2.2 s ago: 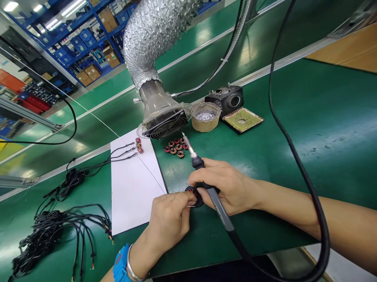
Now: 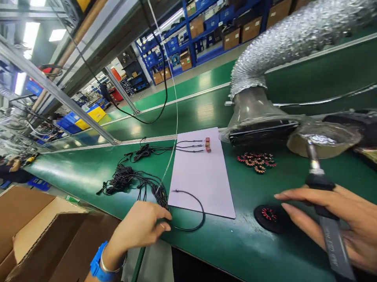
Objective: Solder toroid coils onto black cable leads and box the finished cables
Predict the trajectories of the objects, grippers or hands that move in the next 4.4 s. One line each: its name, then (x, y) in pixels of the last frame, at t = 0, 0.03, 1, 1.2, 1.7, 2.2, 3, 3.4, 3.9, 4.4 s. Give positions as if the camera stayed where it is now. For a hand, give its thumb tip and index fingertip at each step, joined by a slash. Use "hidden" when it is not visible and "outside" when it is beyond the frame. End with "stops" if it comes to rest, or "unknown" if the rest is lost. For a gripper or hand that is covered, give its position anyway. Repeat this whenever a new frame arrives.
soldering iron: (327, 221) (327, 221) (347, 232) (332, 224) (326, 215) (328, 211) (323, 215) (313, 216) (319, 220) (313, 230)
red toroid coil: (269, 214) (269, 214) (271, 209) (266, 207) (267, 204) (271, 209) (264, 208) (264, 217) (266, 211) (262, 212)
black cable: (201, 219) (202, 217) (238, 213) (247, 211) (265, 203) (265, 205) (257, 201) (256, 207) (249, 207) (248, 205)
thin solder wire: (176, 110) (180, 110) (210, 96) (218, 93) (199, 99) (194, 101) (197, 105) (198, 105) (177, 120) (188, 113)

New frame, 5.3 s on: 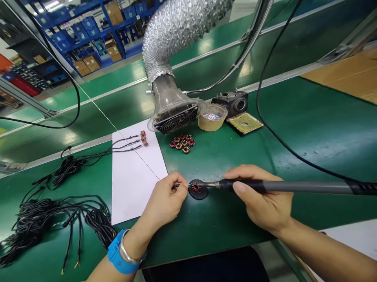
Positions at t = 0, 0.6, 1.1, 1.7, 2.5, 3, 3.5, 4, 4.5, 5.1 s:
soldering iron: (268, 186) (265, 187) (262, 210) (270, 212) (266, 208) (224, 199) (221, 200) (223, 201) (294, 221) (288, 224)
black cable: (177, 186) (178, 187) (178, 187) (179, 187) (186, 187) (184, 189) (183, 192) (182, 195) (184, 196) (185, 197)
thin solder wire: (113, 125) (117, 129) (119, 131) (120, 131) (119, 133) (118, 132) (117, 132) (117, 134) (117, 136) (119, 136)
left hand: (186, 184)/(186, 191) (188, 184)/(187, 192) (188, 185)/(187, 192) (188, 184)/(187, 192) (186, 181)/(187, 192) (193, 185)/(191, 201) (191, 187)/(191, 198) (193, 189)/(191, 201) stops
right hand: (235, 181)/(227, 179) (231, 182)/(224, 179) (233, 203)/(220, 194) (239, 204)/(226, 193) (235, 200)/(224, 189) (205, 187)/(196, 186) (206, 189)/(196, 189) (209, 189)/(197, 187) (257, 212)/(244, 195) (253, 217)/(241, 206)

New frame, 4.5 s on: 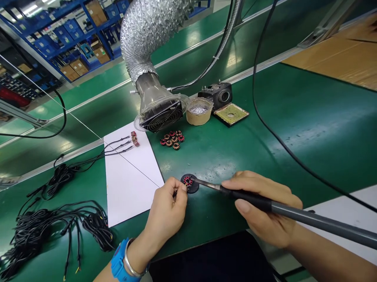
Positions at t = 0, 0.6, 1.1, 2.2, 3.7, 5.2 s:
soldering iron: (268, 205) (264, 208) (267, 212) (206, 178) (214, 189) (212, 187)
black cable: (176, 193) (177, 193) (178, 192) (180, 184) hidden hidden
left hand: (184, 185)/(184, 196) (185, 185)/(185, 196) (186, 185)/(186, 197) (181, 179)/(183, 196) (194, 179)/(188, 190) (190, 183)/(189, 192)
right hand: (238, 200)/(223, 186) (236, 205)/(223, 196) (238, 208)/(225, 198) (192, 177)/(184, 174) (199, 185)/(188, 186) (198, 185)/(185, 184)

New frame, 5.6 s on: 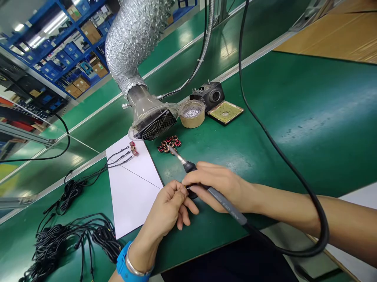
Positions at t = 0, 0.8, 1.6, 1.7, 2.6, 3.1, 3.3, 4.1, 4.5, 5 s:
soldering iron: (211, 190) (255, 184) (259, 186) (260, 187) (261, 140) (214, 178) (205, 189) (179, 176) (192, 180) (194, 193)
red toroid coil: (188, 190) (189, 187) (189, 187) (189, 187) (189, 187) (189, 187) (188, 189) (171, 188) (178, 184) (180, 192)
black cable: hidden (184, 185) (184, 185) (184, 185) (180, 191) (181, 197) (182, 195) (144, 194) (160, 199) (166, 200)
thin solder wire: (106, 157) (109, 157) (110, 157) (111, 157) (107, 150) (105, 155) (104, 154) (89, 134) (95, 130) (97, 129)
left hand: (189, 185)/(187, 195) (189, 181)/(184, 189) (191, 180)/(185, 189) (190, 180)/(186, 189) (187, 185)/(186, 194) (189, 199)/(185, 188) (188, 199)/(185, 188) (155, 192)/(156, 190) (160, 196)/(164, 195) (157, 200)/(164, 201)
right hand: (194, 185)/(184, 189) (225, 185)/(217, 182) (231, 189)/(221, 184) (232, 189)/(221, 184) (225, 141)/(215, 131) (200, 179)/(194, 175) (193, 189)/(186, 188) (176, 193)/(157, 174) (180, 188)/(169, 181) (183, 190)/(170, 194)

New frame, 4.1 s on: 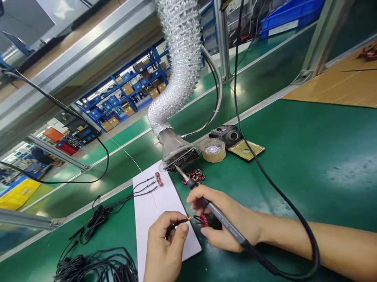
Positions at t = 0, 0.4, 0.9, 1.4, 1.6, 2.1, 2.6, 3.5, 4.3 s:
soldering iron: (212, 208) (226, 214) (230, 227) (230, 224) (230, 224) (230, 224) (229, 219) (227, 212) (223, 208)
red toroid coil: (204, 221) (210, 218) (214, 226) (213, 224) (214, 224) (213, 225) (216, 223) (216, 225) (217, 220)
black cable: (176, 224) (193, 232) (199, 235) (199, 229) (199, 229) (199, 229) (193, 227) (196, 226) (195, 229)
thin solder wire: (135, 163) (140, 160) (142, 160) (139, 160) (138, 161) (139, 162) (147, 157) (149, 155) (146, 162)
left hand: (187, 223)/(187, 222) (192, 229)/(197, 228) (190, 233)/(198, 235) (189, 229)/(196, 230) (189, 229)/(196, 231) (189, 227)/(196, 230) (193, 227)/(197, 223) (196, 227)/(201, 233) (202, 229)/(208, 229)
right hand: (210, 227)/(191, 204) (213, 222)/(203, 212) (217, 224)/(206, 224) (217, 223)/(206, 221) (217, 223)/(206, 221) (217, 224)/(206, 222) (216, 230)/(204, 216) (212, 227)/(201, 210) (210, 231)/(201, 208)

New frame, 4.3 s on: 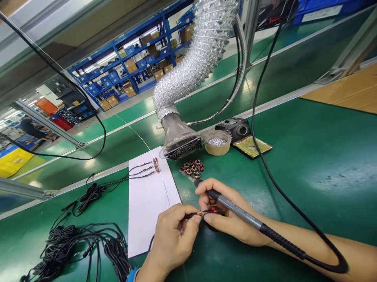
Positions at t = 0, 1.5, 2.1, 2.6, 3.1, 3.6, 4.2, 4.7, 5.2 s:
soldering iron: (223, 200) (226, 203) (228, 204) (231, 216) (232, 211) (229, 201) (224, 207) (222, 202) (223, 201)
black cable: (190, 215) (193, 219) (199, 216) (199, 219) (199, 217) (196, 217) (196, 216) (199, 216) (195, 219)
thin solder wire: (146, 145) (145, 144) (142, 145) (137, 149) (138, 148) (147, 145) stops
left hand: (197, 217)/(202, 217) (195, 218)/(200, 216) (191, 218)/(199, 213) (188, 215)/(197, 215) (193, 218)/(198, 213) (197, 219)/(200, 221) (197, 216)/(200, 221) (196, 214)/(199, 231) (199, 220)/(202, 224)
right hand: (206, 219)/(199, 197) (208, 217)/(200, 197) (210, 217)/(201, 198) (213, 220)/(202, 209) (212, 218)/(202, 202) (207, 215)/(198, 195) (211, 224)/(195, 201) (209, 226)/(195, 198) (206, 220)/(195, 194)

